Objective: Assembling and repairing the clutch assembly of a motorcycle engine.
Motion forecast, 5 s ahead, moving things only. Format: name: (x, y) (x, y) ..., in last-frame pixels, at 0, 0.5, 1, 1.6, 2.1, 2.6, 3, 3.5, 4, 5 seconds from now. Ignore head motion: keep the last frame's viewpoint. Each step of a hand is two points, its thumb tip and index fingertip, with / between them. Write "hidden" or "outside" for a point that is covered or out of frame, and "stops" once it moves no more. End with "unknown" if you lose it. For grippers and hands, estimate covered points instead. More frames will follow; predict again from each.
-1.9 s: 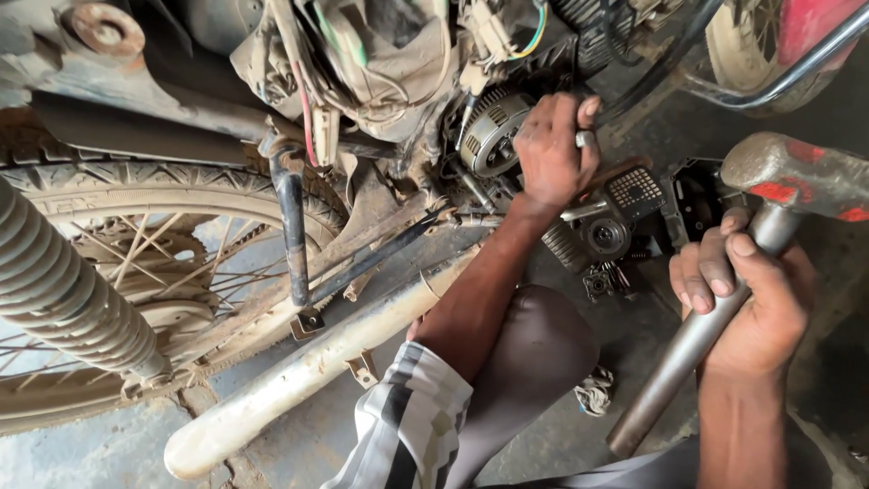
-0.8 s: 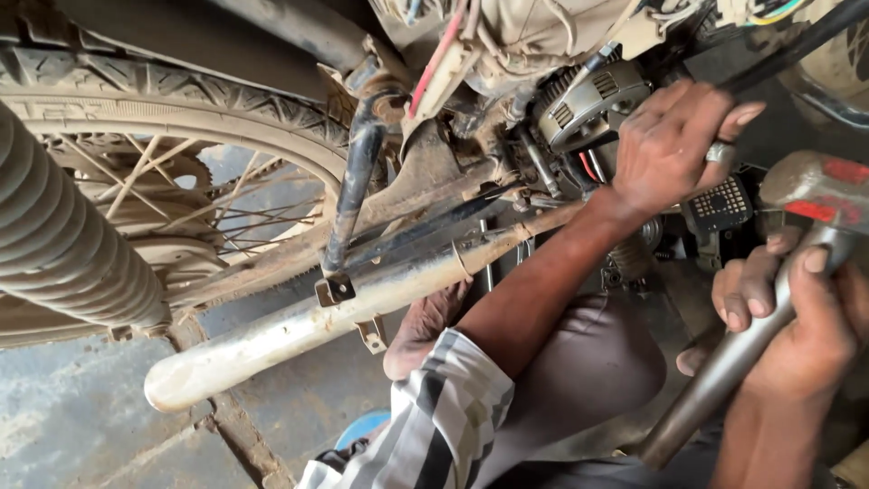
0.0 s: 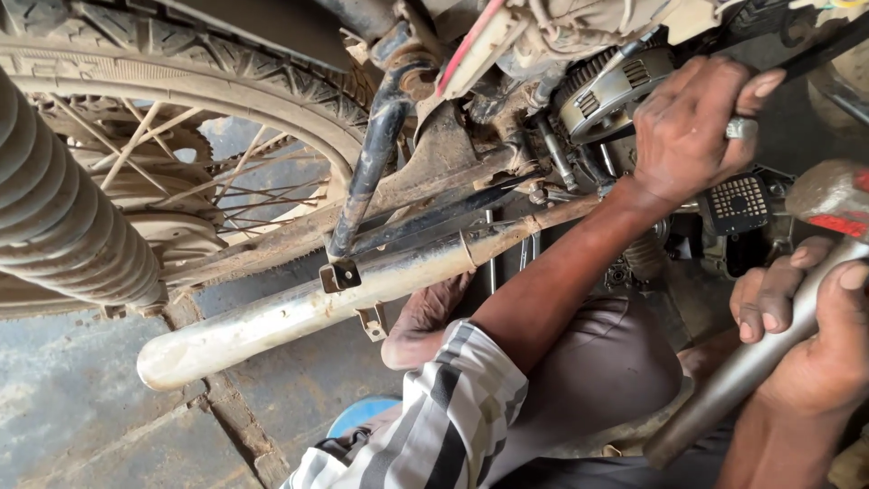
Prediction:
red-headed hammer with steel handle: (794, 310) (798, 309) (815, 331) (846, 355) (812, 285) (813, 304) outside (853, 332) (811, 247) (848, 331)
left hand: (748, 92)/(745, 83) (762, 98)/(756, 90) (757, 127)/(751, 107) (763, 137)/(771, 109) (777, 148)/(762, 123) (782, 161)/(783, 137) (770, 116)/(767, 104) (746, 101)/(748, 82) (778, 148)/(758, 86) (759, 152)/(772, 128)
right hand: (862, 278)/(793, 286) (840, 254)/(816, 258) outside/(834, 306) outside (843, 249)/(828, 266) (829, 241)/(812, 254) outside outside/(847, 313) (781, 250)/(823, 217) outside/(861, 301)

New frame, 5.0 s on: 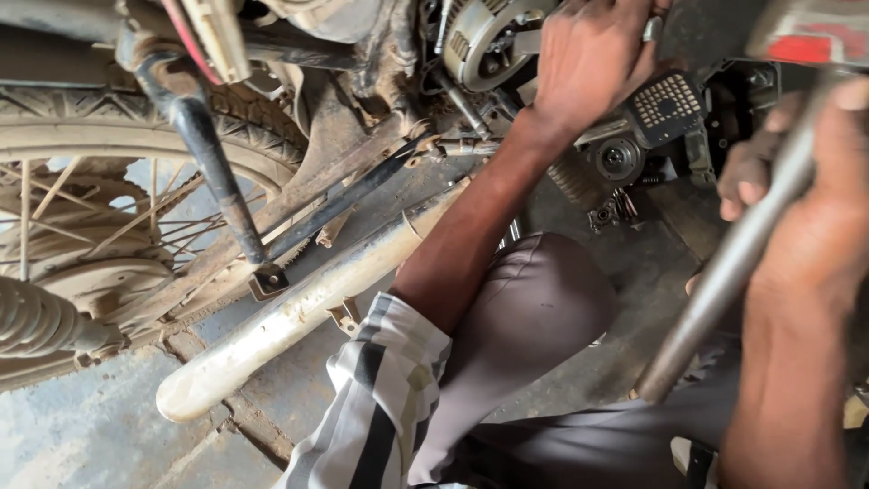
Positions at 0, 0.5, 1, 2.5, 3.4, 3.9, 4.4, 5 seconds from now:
red-headed hammer with steel handle: (774, 190) (749, 197) (833, 226) (719, 192) (783, 199) (720, 161) (725, 183) (835, 263)
left hand: (650, 30)/outside (651, 26)/(644, 11) (661, 36)/(646, 30) (647, 51)/(649, 26) (616, 9)/outside (640, 9)/outside (640, 40)/(639, 16) (628, 10)/outside
right hand: (853, 120)/(782, 154) (811, 108)/(756, 155) (716, 130)/(719, 152) (767, 86)/(713, 134) outside/(787, 152) (720, 97)/(695, 113) (722, 116)/(710, 139) outside/(845, 189)

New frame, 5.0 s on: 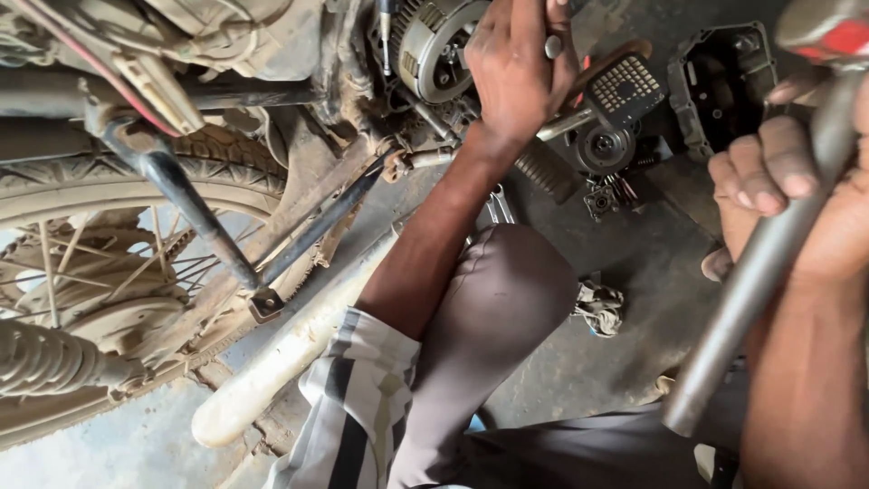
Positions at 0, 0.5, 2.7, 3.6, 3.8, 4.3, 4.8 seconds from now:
red-headed hammer with steel handle: (794, 217) (761, 210) hidden (622, 113) (706, 196) (738, 212) (715, 163)
left hand: (553, 3)/outside (546, 13)/(544, 16) outside (581, 7)/(553, 30) (620, 17)/(590, 34) outside outside
right hand: (868, 116)/(793, 143) (824, 112)/(755, 137) unknown

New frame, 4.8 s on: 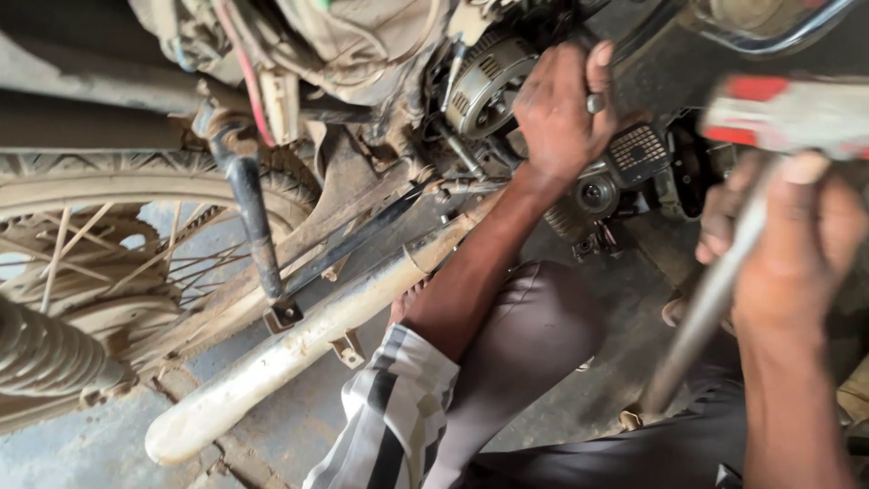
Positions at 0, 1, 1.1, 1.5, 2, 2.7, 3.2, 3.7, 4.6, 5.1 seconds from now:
red-headed hammer with steel handle: (747, 234) (733, 321) (688, 350) (579, 328) (598, 350) (595, 363) (625, 367) stops
left hand: (604, 42)/(591, 63) (770, 145)/(732, 145) (809, 171)/(764, 180) (623, 267)/(604, 259) (527, 309)/(525, 310) (551, 333)/(550, 337) (758, 175)/(736, 169) (596, 105)/(595, 85) (488, 131)/(474, 123) (486, 142)/(487, 121)
right hand: (815, 170)/(748, 182) (735, 254)/(722, 261) (694, 278)/(693, 277) (571, 304)/(567, 303) (581, 341)/(602, 319) (607, 323)/(622, 319) (757, 216)/(799, 202) (566, 157)/(580, 141) (548, 116)/(557, 108) (560, 132)/(582, 78)

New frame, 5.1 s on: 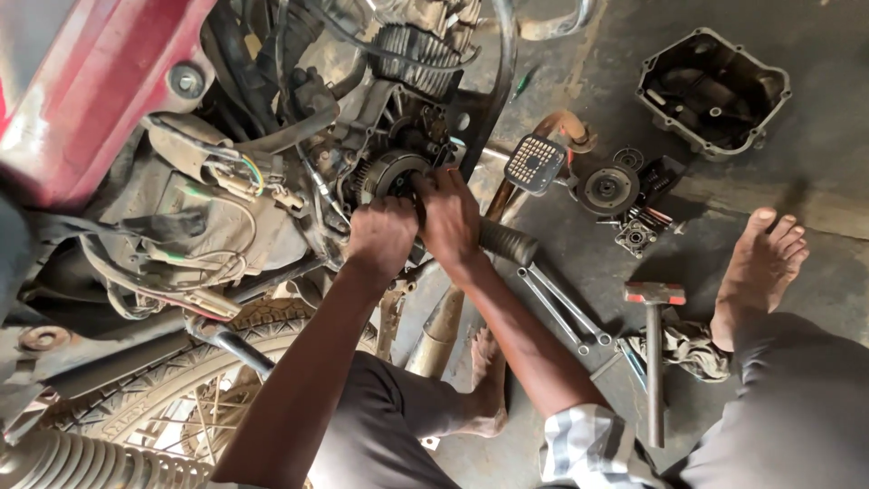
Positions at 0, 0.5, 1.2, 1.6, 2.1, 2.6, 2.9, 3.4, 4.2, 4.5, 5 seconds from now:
left hand: (391, 241)/(385, 228) (391, 224)/(385, 244) (390, 233)/(385, 235) (376, 226)/(374, 237) (386, 236)/(386, 231) (373, 230)/(373, 222) (374, 232)/(377, 228) (383, 228)/(384, 217) stops
right hand: (432, 207)/(414, 172) (449, 205)/(439, 186) (431, 205)/(427, 188) (431, 210)/(425, 196) (422, 204)/(414, 180) (404, 206)/(403, 188) (395, 196)/(402, 188) (401, 192)/(406, 192) (402, 195)/(405, 190) (404, 198)/(407, 185) (424, 206)/(409, 177)

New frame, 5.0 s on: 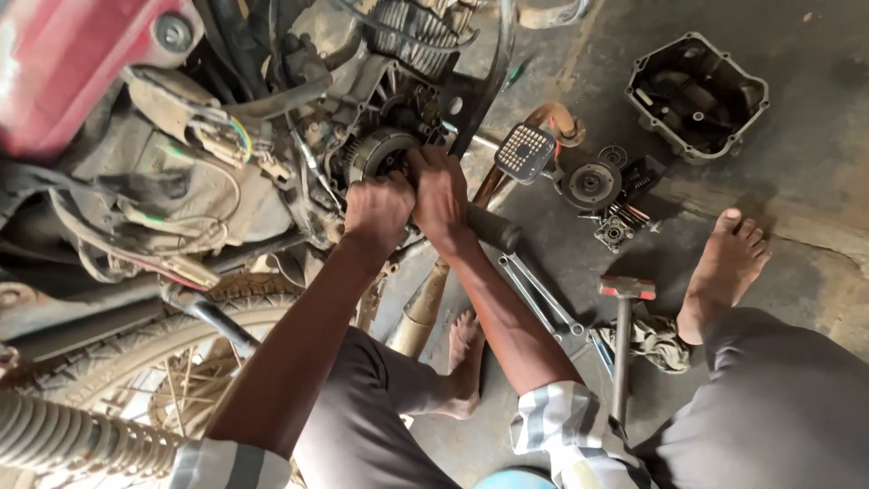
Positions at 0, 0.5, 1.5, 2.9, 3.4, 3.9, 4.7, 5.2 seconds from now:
left hand: (382, 208)/(383, 215) (382, 207)/(382, 218) (548, 400)/(579, 367) (568, 390)/(574, 355) stops
right hand: (426, 181)/(411, 150) (420, 183)/(416, 164) (679, 165)/(679, 164) (653, 194)/(660, 171) (651, 196)/(653, 169) (655, 190)/(656, 166) stops

